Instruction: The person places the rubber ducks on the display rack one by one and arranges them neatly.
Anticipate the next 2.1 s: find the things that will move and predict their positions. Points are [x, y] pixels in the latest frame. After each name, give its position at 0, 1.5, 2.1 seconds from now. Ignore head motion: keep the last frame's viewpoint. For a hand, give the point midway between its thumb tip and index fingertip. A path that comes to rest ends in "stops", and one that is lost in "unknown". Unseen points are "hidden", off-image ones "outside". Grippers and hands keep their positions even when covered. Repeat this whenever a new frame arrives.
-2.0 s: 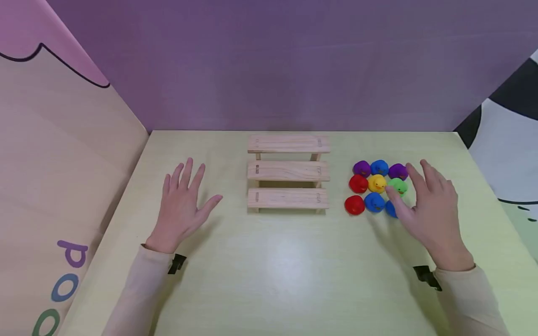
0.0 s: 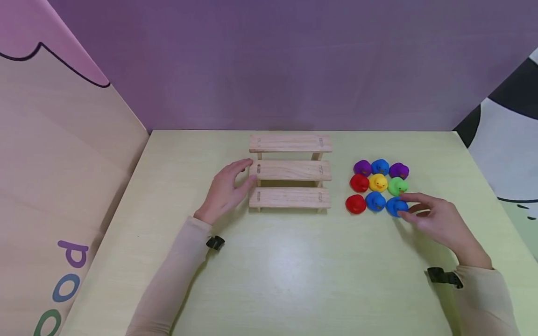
blue rubber duck: [397, 207] [394, 195] [384, 187]
right hand: [402, 205] [402, 194] [394, 186]

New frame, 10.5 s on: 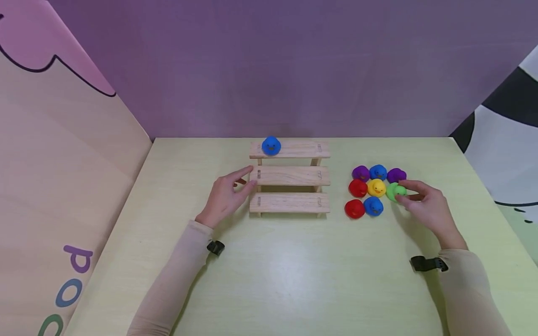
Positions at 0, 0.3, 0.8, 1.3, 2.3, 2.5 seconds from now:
green rubber duck: [396, 192] [396, 192] [397, 192] [397, 184] [371, 163] [365, 161]
right hand: [401, 187] [402, 188] [404, 186] [403, 179] [380, 160] [373, 158]

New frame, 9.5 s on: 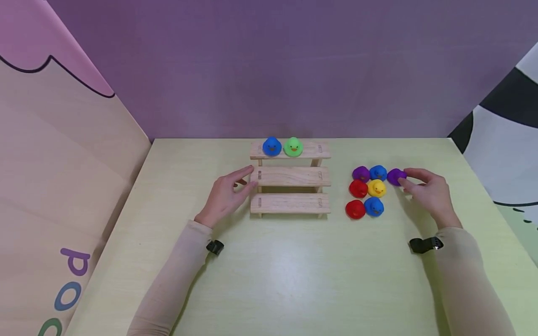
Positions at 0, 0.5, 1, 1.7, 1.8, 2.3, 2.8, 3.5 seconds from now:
purple rubber duck: [397, 177] [398, 177] [399, 173] [394, 166] [391, 165] [376, 160] [364, 155] [346, 151]
right hand: [407, 173] [407, 173] [410, 169] [404, 162] [401, 162] [388, 157] [377, 153] [359, 149]

